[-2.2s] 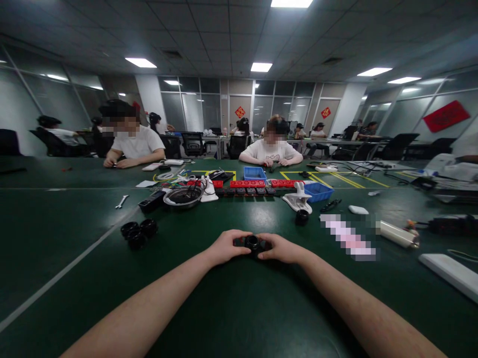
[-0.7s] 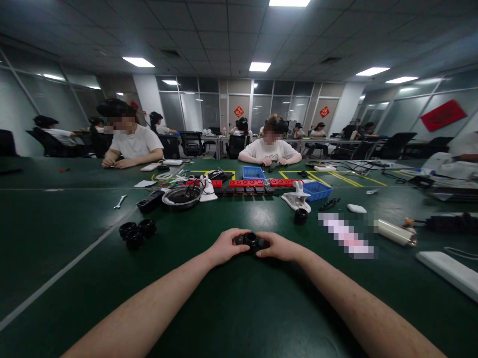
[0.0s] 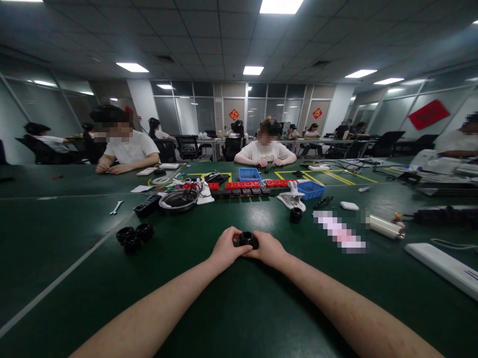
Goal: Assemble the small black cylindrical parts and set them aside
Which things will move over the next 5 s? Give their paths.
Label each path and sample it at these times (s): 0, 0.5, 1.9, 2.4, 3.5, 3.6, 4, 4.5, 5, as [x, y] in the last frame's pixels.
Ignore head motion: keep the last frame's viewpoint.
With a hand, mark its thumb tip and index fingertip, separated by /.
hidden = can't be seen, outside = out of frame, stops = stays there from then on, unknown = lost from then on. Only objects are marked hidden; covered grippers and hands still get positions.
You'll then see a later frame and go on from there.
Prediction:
left hand: [249, 248]/[243, 237] [252, 258]/[245, 238] [253, 257]/[246, 235] [251, 258]/[246, 243] [252, 257]/[243, 244] [251, 259]/[244, 245] [250, 259]/[248, 242] stops
right hand: [246, 256]/[254, 244] [247, 244]/[252, 225] [248, 245]/[252, 229] [249, 249]/[246, 236] [248, 248]/[250, 238] [250, 247]/[246, 236] [255, 246]/[245, 229] [245, 250]/[251, 240] [252, 248]/[242, 233]

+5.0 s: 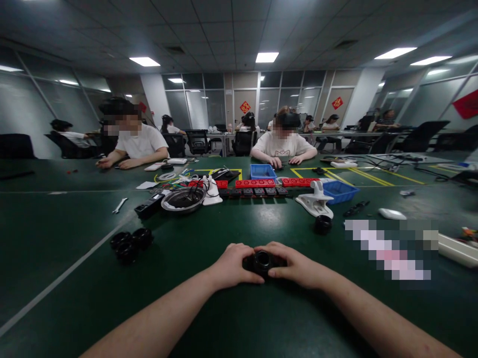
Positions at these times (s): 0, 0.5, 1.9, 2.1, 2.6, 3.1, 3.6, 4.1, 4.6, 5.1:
left hand: [264, 282]/[258, 263] [264, 275]/[258, 255] [267, 279]/[258, 262] [265, 281]/[261, 263] [270, 285]/[259, 257] [267, 282]/[260, 261] [267, 279]/[262, 248] [266, 277]/[256, 262] [268, 285]/[261, 259] [272, 296]/[260, 247]
right hand: [270, 275]/[256, 250] [257, 270]/[267, 251] [268, 269]/[260, 251] [274, 269]/[259, 249] [259, 274]/[267, 247] [269, 270]/[258, 251] [266, 267]/[266, 238] [264, 268]/[259, 251] [271, 271]/[257, 248] [273, 267]/[269, 248]

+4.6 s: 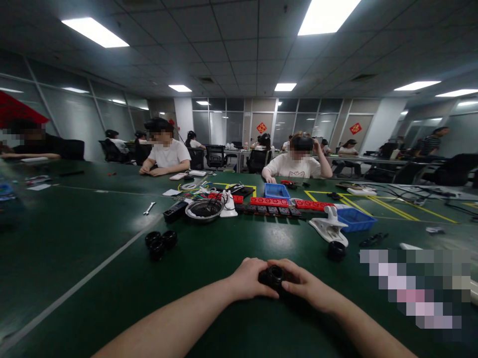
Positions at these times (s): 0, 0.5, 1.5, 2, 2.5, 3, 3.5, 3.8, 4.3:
black threaded ring: [273, 282] [272, 286] [274, 276] [276, 290] [275, 281] [279, 290] [275, 282] [279, 289] [281, 291]
left hand: [279, 299]/[274, 275] [284, 309]/[274, 262] [282, 285]/[271, 262] [276, 298]/[283, 274] [279, 288]/[273, 268] [279, 299]/[282, 274] [281, 289]/[275, 272] [282, 294]/[282, 274] [281, 296]/[283, 274]
right hand: [284, 285]/[271, 262] [286, 281]/[282, 264] [269, 285]/[277, 272] [282, 302]/[273, 285] [271, 292]/[283, 284] [282, 303]/[276, 287] [273, 290]/[283, 283] [278, 303]/[277, 276] [286, 303]/[276, 283]

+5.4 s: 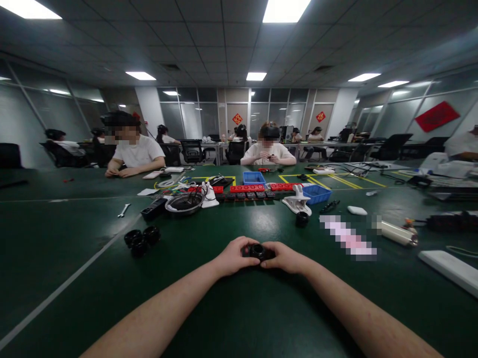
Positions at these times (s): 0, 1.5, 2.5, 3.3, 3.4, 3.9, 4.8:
black cylindrical housing with narrow neck: [257, 251] [244, 242] [267, 275] [323, 234] [317, 227] [317, 225] [315, 221]
black threaded ring: [261, 256] [270, 241] stops
left hand: [260, 263]/[260, 246] [252, 252]/[244, 241] [263, 291]/[263, 270] [260, 268]/[251, 263] [260, 267]/[251, 264] [260, 267]/[253, 263] [259, 264]/[254, 262]
right hand: [262, 267]/[258, 258] [267, 247]/[271, 229] [269, 291]/[269, 268] [315, 238]/[324, 238] [311, 230]/[320, 232] [313, 232]/[326, 225] [281, 244]/[287, 237]

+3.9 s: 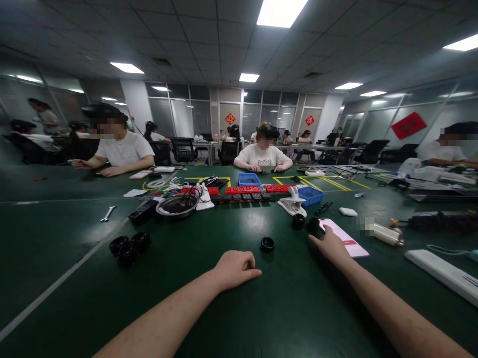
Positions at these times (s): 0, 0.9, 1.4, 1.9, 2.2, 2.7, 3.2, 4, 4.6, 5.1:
black threaded ring: [267, 244] [267, 244] [305, 268] [330, 210] [320, 215] [312, 219] hidden hidden hidden hidden
black cylindrical assembly: [140, 242] [140, 242] [140, 242] [140, 242] [140, 242] [140, 242] [140, 242] [140, 242] [137, 239] [233, 246]
left hand: [262, 273]/[253, 269] [260, 269]/[254, 268] [260, 269]/[255, 268] [260, 268]/[255, 267] [261, 265]/[256, 265] [261, 266]/[256, 265] [260, 265]/[256, 266] [102, 229]/[94, 232] [148, 239]/[141, 234] [238, 253]/[237, 239]
right hand: [310, 234]/[321, 226] [281, 248]/[286, 239] [299, 275]/[297, 263] [323, 213]/[328, 205] [316, 219]/[318, 210] [311, 224]/[311, 209] [304, 218]/[304, 218] [272, 242]/[281, 254] [270, 246]/[274, 255] [269, 248]/[270, 254]

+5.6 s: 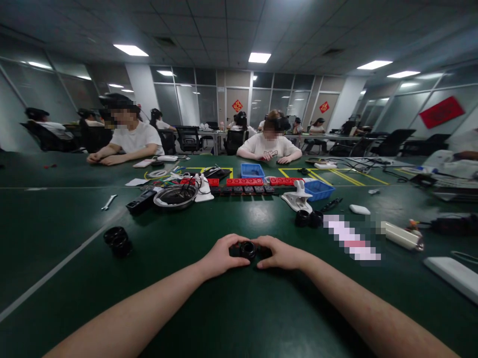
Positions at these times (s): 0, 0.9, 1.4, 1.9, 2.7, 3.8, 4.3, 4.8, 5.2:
left hand: [249, 262]/[251, 243] [251, 260]/[251, 243] [254, 271]/[255, 250] [253, 265]/[248, 250] [249, 268]/[253, 245] [248, 263]/[253, 241] [251, 265]/[248, 247] stops
right hand: [259, 267]/[249, 247] [251, 270]/[251, 243] [261, 270]/[254, 261] [250, 270]/[257, 257] [255, 270]/[247, 257] [255, 265]/[248, 255] [250, 269]/[254, 256] [249, 272]/[244, 246] [255, 269]/[247, 257]

